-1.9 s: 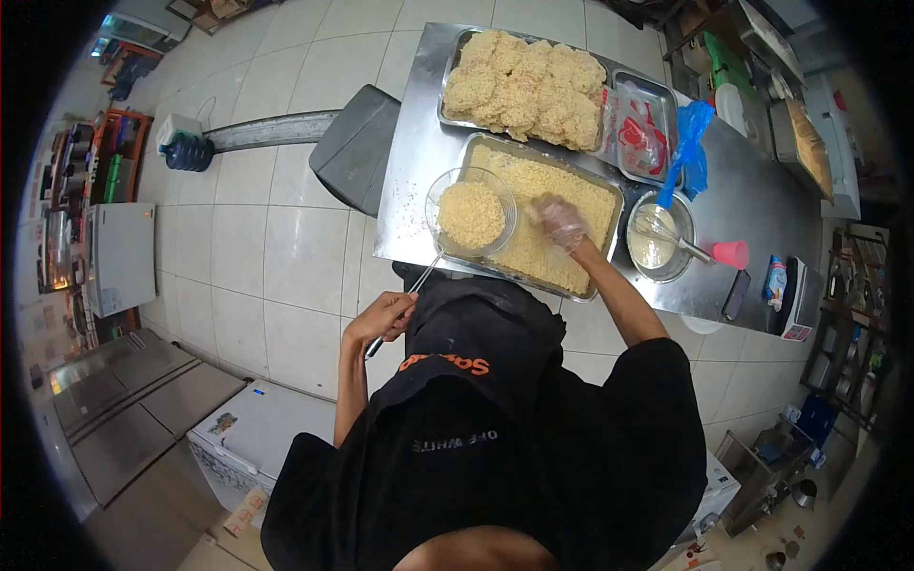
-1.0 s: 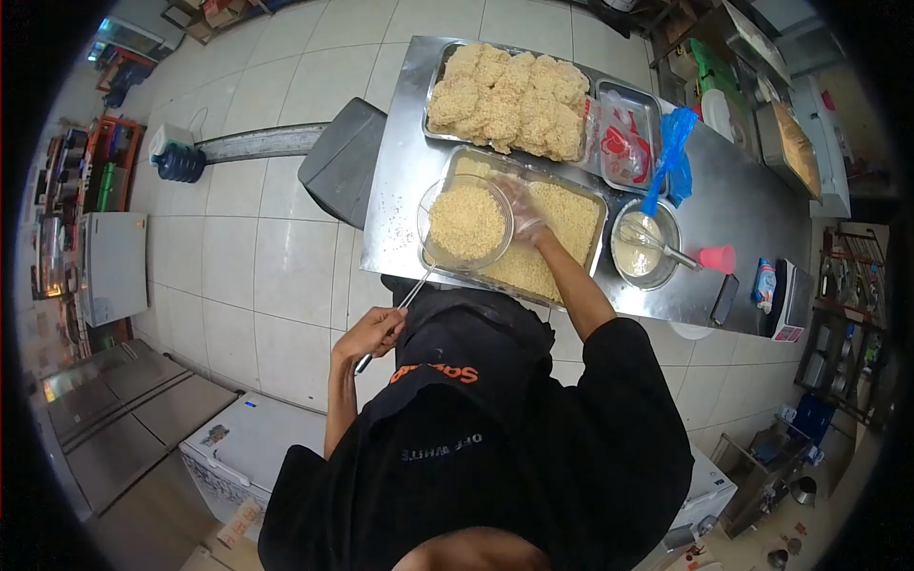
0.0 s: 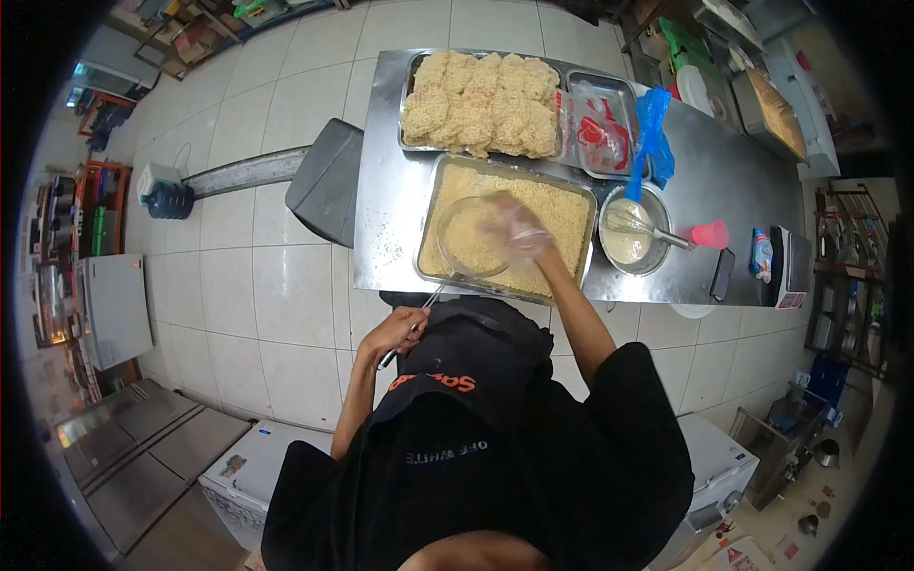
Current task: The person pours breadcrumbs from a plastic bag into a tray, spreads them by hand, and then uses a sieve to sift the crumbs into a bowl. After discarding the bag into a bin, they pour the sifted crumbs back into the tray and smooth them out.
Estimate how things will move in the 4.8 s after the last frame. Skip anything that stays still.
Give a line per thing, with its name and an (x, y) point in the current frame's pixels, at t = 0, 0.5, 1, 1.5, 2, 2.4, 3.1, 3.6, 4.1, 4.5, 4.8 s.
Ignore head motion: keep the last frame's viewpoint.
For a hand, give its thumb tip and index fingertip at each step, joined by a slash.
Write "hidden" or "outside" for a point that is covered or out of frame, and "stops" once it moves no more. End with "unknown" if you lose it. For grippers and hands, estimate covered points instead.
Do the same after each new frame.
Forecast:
wire mesh sieve: (474, 238) (455, 233) (467, 240) (472, 239) (458, 222) (462, 212) (471, 235) (482, 239) (460, 220) (466, 230) (481, 223)
left hand: (428, 310)/(417, 330) (405, 317)/(392, 341) (420, 317)/(408, 338) (419, 318)/(406, 338) (404, 316)/(393, 341) (405, 305)/(394, 329) (422, 314)/(411, 334) (429, 313)/(416, 332) (410, 308)/(401, 330) (421, 308)/(410, 327) (430, 297)/(418, 317)
right hand: (486, 220)/(489, 199) (486, 239)/(485, 211) (505, 217)/(505, 199) (511, 200)/(505, 189) (512, 228)/(514, 211) (488, 253)/(503, 210) (512, 215)/(517, 200) (534, 237)/(551, 208) (509, 237)/(511, 215) (494, 219)/(501, 200) (518, 237)/(521, 215)

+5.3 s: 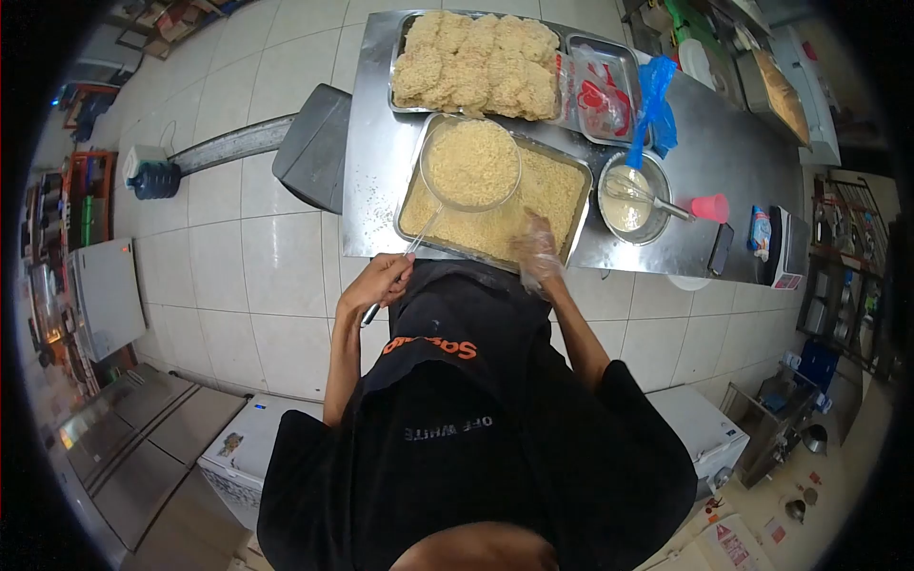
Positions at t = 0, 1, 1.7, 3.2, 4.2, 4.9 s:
wire mesh sieve: (471, 166) (459, 162) (476, 202) (485, 195) (499, 191) (488, 196)
left hand: (412, 255)/(399, 279) (405, 263)/(394, 289) (424, 279)/(410, 300) (450, 277)/(442, 297) (418, 326)/(431, 325) (342, 376)/(349, 380)
right hand: (517, 242)/(529, 215) (469, 231)/(465, 202) (495, 186)/(497, 171) (491, 176)/(499, 160) (505, 235)/(511, 232) (506, 230)/(515, 233)

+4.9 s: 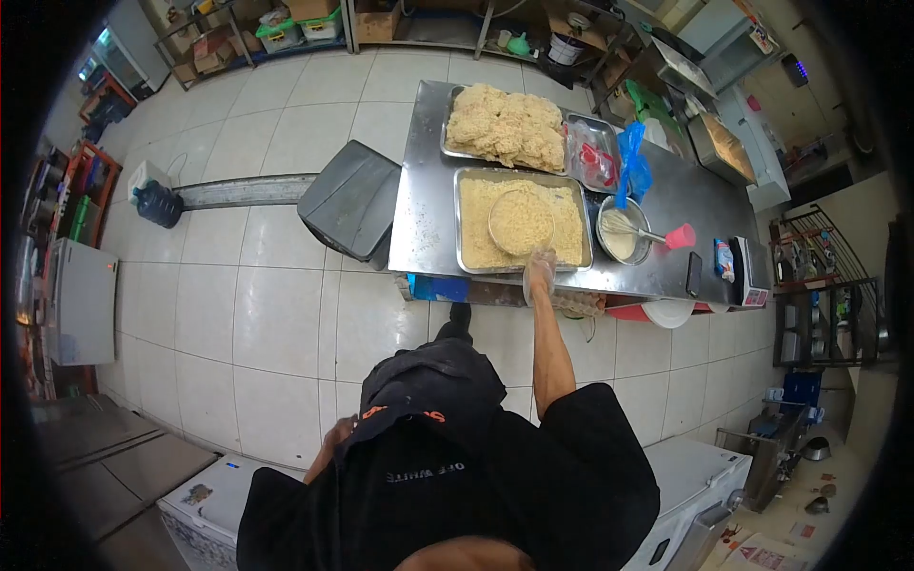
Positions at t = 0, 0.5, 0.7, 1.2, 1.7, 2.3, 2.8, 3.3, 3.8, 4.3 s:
wire mesh sieve: (520, 223) (528, 221) (528, 221) (528, 223) (542, 227) hidden hidden (543, 229) (544, 228) (552, 229)
left hand: (355, 411)/(360, 418) (354, 384)/(361, 387) (353, 406)/(362, 413) (352, 391)/(361, 396) (358, 407)/(364, 403) (359, 408)/(369, 409) (352, 399)/(361, 399) (357, 405)/(364, 405) stops
right hand: (535, 249)/(539, 255) (534, 253)/(540, 255) (537, 254)/(541, 255) (536, 258)/(542, 257) (541, 269)/(547, 257) (539, 279)/(546, 275) (531, 269)/(536, 265) (534, 269)/(539, 263) (539, 270)/(544, 260) (540, 268)/(546, 256)

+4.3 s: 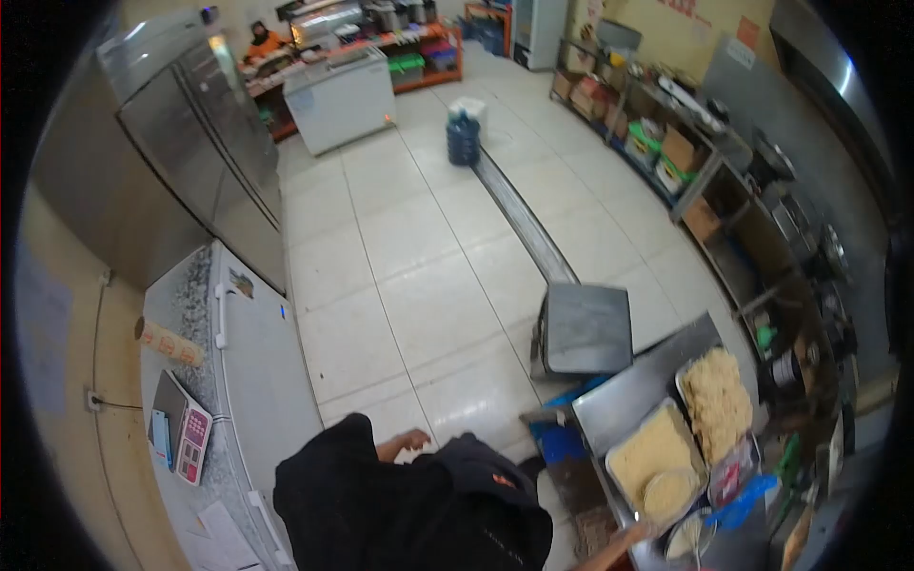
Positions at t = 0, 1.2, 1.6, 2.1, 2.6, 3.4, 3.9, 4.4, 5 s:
wire mesh sieve: (668, 494) (671, 483) (669, 487) (673, 423) (564, 283) (597, 309) (568, 308) (623, 472) outside
left hand: (428, 437)/(430, 439) (421, 427)/(425, 432) (435, 407)/(437, 412) (479, 349)/(482, 356) (540, 260)/(549, 281) (600, 301)/(598, 293) (547, 265)/(545, 278) (608, 377)/(605, 383) (639, 433)/(641, 422)
right hand: (634, 508)/(645, 505) (650, 506)/(650, 509) (649, 512)/(650, 514) (664, 448)/(666, 450) (572, 308)/(568, 315) (587, 318)/(583, 319) (561, 337)/(557, 337) (590, 484)/(594, 483) outside

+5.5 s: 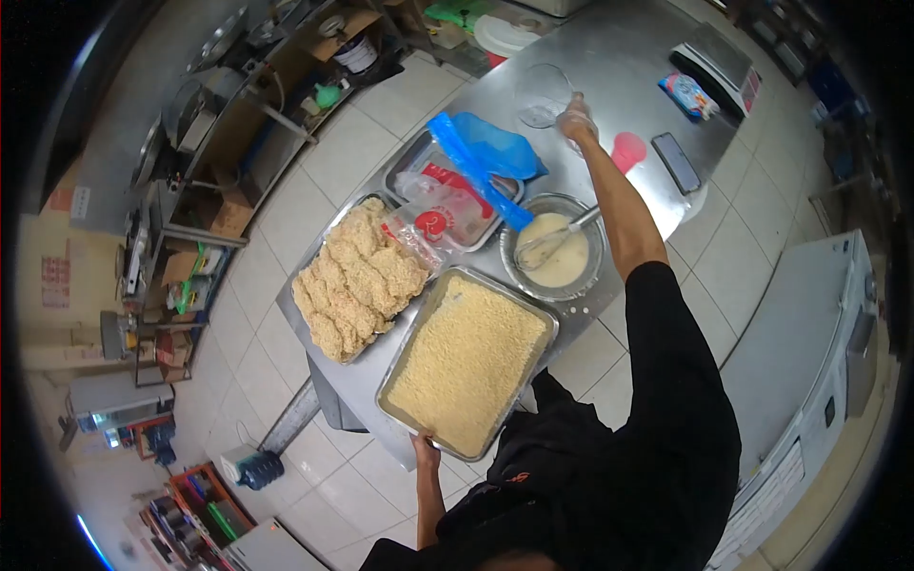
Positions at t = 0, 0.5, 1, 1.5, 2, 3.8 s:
wire mesh sieve: (541, 96) (505, 93) stops
steel tray of breadcrumbs: (467, 363) (461, 425) (466, 498) (503, 509) (491, 492) (509, 446)
left hand: (431, 432)/(422, 419) (441, 503)/(441, 493) (464, 563)/(464, 561) (493, 570)/(496, 568) (478, 544)/(473, 537) (473, 483)/(466, 473)
right hand: (569, 112)/(575, 100) (525, 197)/(520, 179) (477, 265)/(481, 246) (443, 292)/(441, 273) (386, 372)/(369, 354) (436, 436)/(425, 428)

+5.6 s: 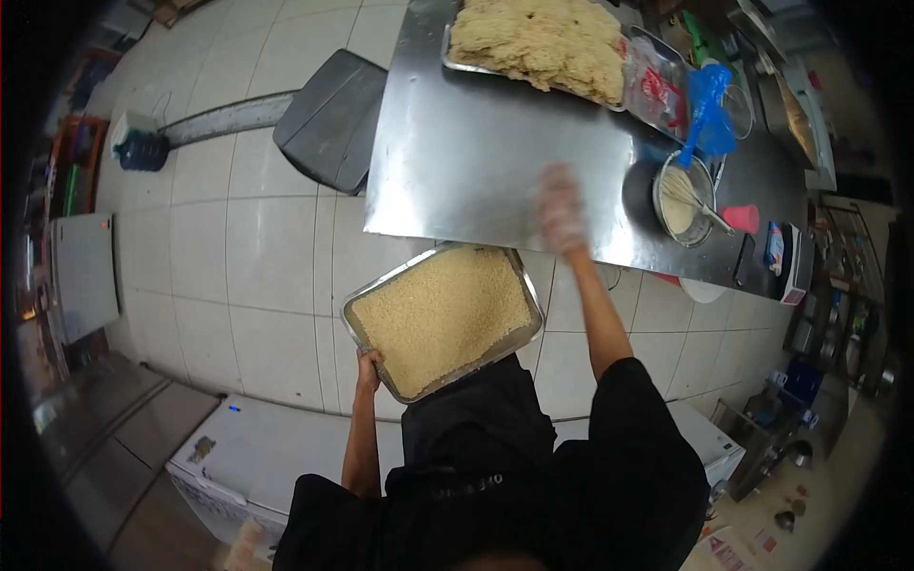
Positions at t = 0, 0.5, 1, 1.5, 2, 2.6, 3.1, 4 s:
steel tray of breadcrumbs: (443, 320) (383, 353) (383, 304) (512, 190) (594, 145) (580, 156) (591, 147) (591, 147)
left hand: (380, 358)/(376, 344) (334, 393)/(333, 378) (307, 331)/(314, 328) (410, 180)/(420, 181) (539, 150)/(537, 157) (503, 122)/(491, 113) (528, 137)/(517, 118) (570, 161)/(569, 148)
right hand: (555, 205)/(558, 196) (460, 316)/(463, 303) (512, 275)/(505, 265) (617, 208)/(601, 206) (607, 176)/(619, 142) (671, 203)/(667, 180) (651, 92)/(650, 54) (657, 96)/(676, 67)

